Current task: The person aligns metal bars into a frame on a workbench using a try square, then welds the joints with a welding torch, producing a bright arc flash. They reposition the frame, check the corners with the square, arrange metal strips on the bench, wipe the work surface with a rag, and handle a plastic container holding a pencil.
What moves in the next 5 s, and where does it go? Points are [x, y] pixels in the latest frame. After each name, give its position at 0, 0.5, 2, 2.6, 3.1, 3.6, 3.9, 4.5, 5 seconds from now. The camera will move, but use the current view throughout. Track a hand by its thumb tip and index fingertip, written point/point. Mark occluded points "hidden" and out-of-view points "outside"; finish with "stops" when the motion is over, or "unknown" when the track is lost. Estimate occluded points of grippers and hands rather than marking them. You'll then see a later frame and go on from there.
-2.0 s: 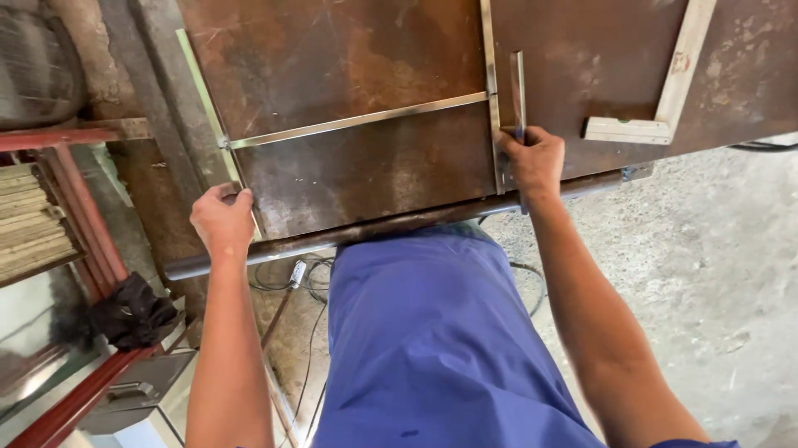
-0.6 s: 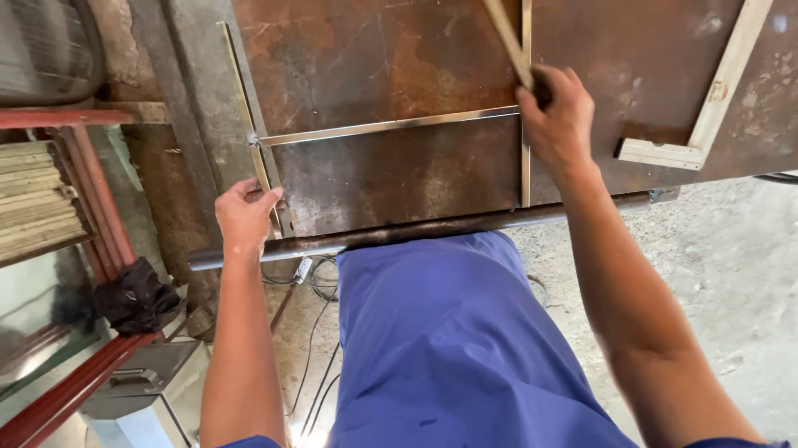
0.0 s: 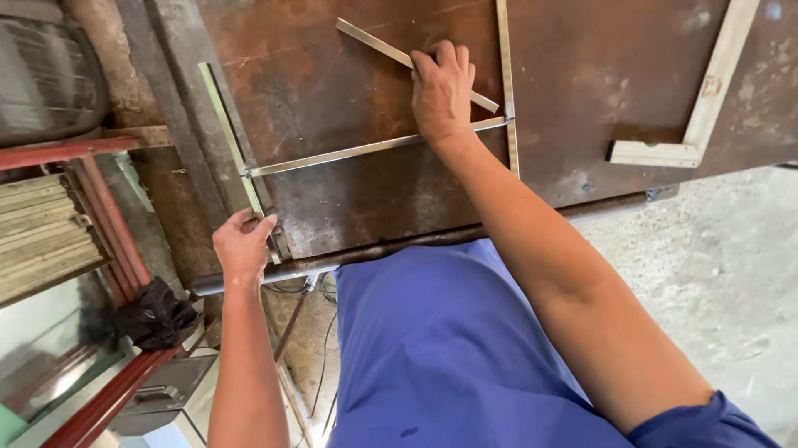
H-shaped welded metal frame: [378, 146] [373, 144] [375, 146] [385, 152] [379, 155] [381, 156] [386, 154] [399, 144] [382, 136]
right hand: [417, 71]/[412, 54] [420, 75]/[416, 55] [514, 76]/[520, 71] [509, 193]/[523, 183] [506, 194]/[518, 185] [510, 193]/[521, 186] [511, 194]/[523, 186] [525, 182]/[540, 179] [419, 75]/[422, 67]

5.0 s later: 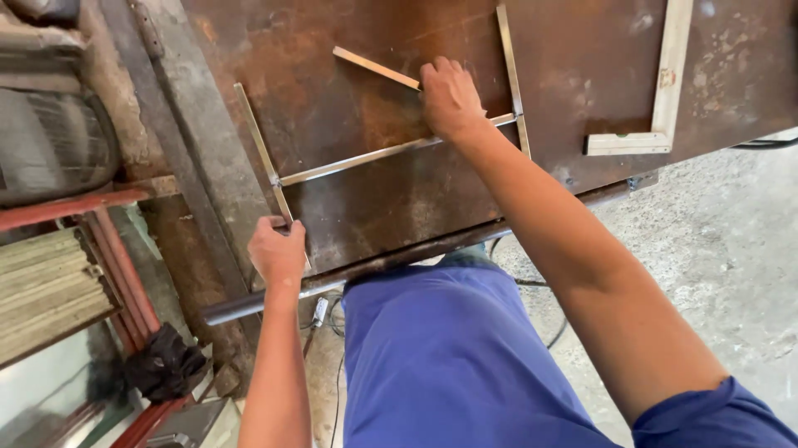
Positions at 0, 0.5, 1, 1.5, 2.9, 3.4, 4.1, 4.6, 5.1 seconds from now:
H-shaped welded metal frame: [397, 149] [390, 130] outside outside hidden outside stops
short loose metal bar: [411, 82] [545, 131] outside outside outside stops
white L-shaped try square: [667, 87] [667, 87] [667, 87] [667, 87] [489, 128] outside outside stops
left hand: [295, 224]/[285, 224] [289, 213]/[275, 210] [371, 62]/[350, 61] outside [438, 237]/[434, 247] unknown
right hand: [427, 90]/[429, 83] [520, 176]/[548, 181] [654, 47]/[675, 51] outside [470, 234]/[469, 209] [359, 57]/[347, 30] outside outside outside

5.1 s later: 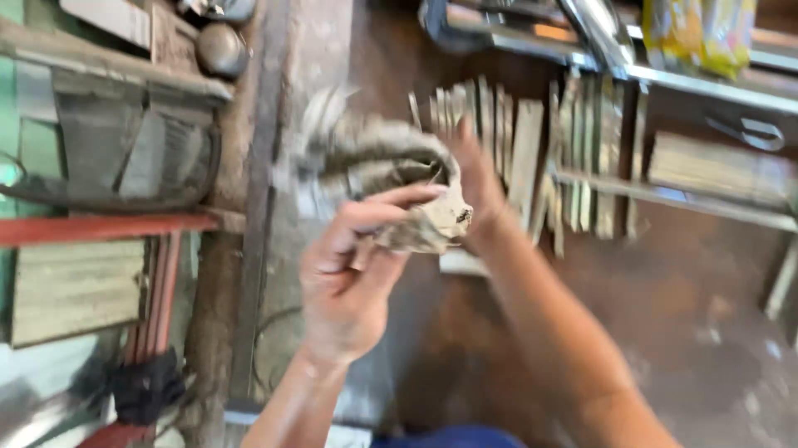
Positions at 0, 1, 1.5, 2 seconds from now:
white L-shaped try square: [524, 187] hidden hidden [520, 271]
dirty gray rag: [380, 168] [432, 398] [473, 431] [604, 387]
left hand: [412, 239]/[409, 222] outside [385, 369]/[383, 355] [458, 254]/[462, 248]
right hand: [473, 123]/[422, 136] [469, 382]/[461, 365] [489, 424]/[481, 393] [598, 369]/[629, 354]

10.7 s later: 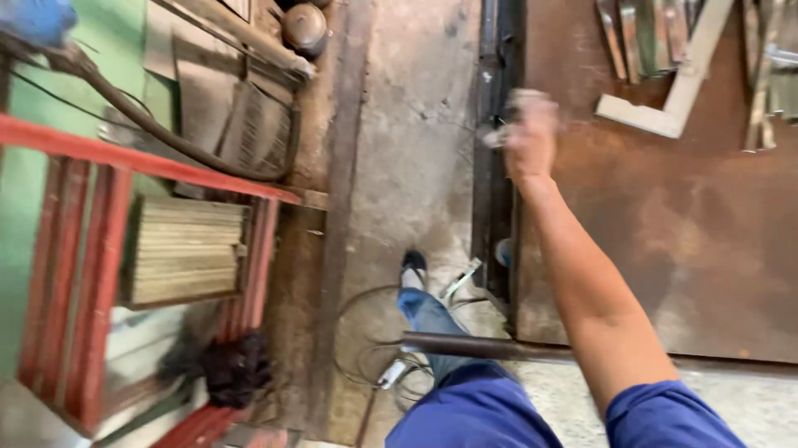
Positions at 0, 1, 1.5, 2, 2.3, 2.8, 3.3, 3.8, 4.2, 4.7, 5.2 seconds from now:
dirty gray rag: [514, 122] hidden hidden hidden [755, 404] stops
translucent plastic container with pencil: hidden hidden hidden hidden outside [640, 164] [735, 300] [763, 317] [771, 319] [763, 325] [743, 319]
small white bottle with green label: hidden hidden hidden hidden outside [646, 167] [732, 306] [757, 320] [761, 322] [757, 328] [754, 334]
left hand: [277, 409]/[250, 423] [261, 212]/[252, 218] [227, 178]/[220, 181] [156, 54]/[163, 58] outside [656, 92]/[653, 121] [772, 261]/[756, 273] outside/[772, 309] outside/[773, 309] outside/[761, 311] [791, 298]/[752, 305]
right hand: [517, 121]/[522, 97] outside unknown

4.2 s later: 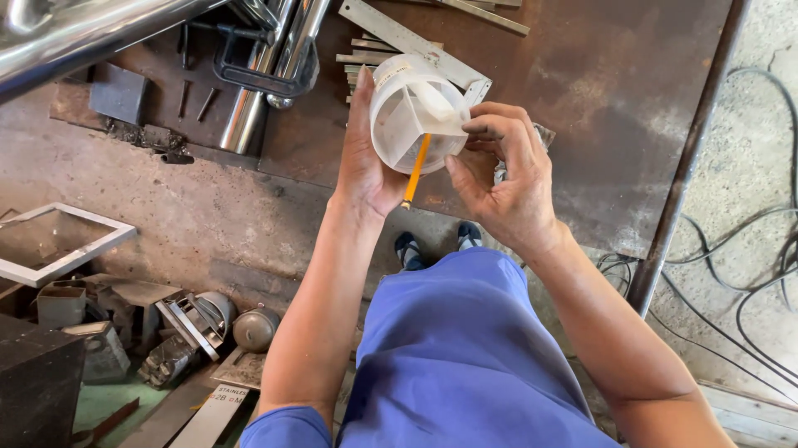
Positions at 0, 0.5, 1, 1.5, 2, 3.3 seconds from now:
translucent plastic container with pencil: [419, 115] [432, 109] [433, 111] [401, 104] [406, 86] [371, 158]
small white bottle with green label: [431, 101] [440, 105] [449, 109] [529, 103] hidden [472, 122]
left hand: [362, 82]/[415, 76] [390, 76]/[425, 72] [388, 86]/[421, 74] [354, 83]/[391, 73] [385, 81]/[380, 66] [327, 140]/[370, 149]
right hand: [449, 162]/[471, 124] [446, 139]/[460, 93] [447, 129]/[464, 120] [545, 118]/[535, 120] [492, 92]/[463, 99] [455, 140]/[451, 136]

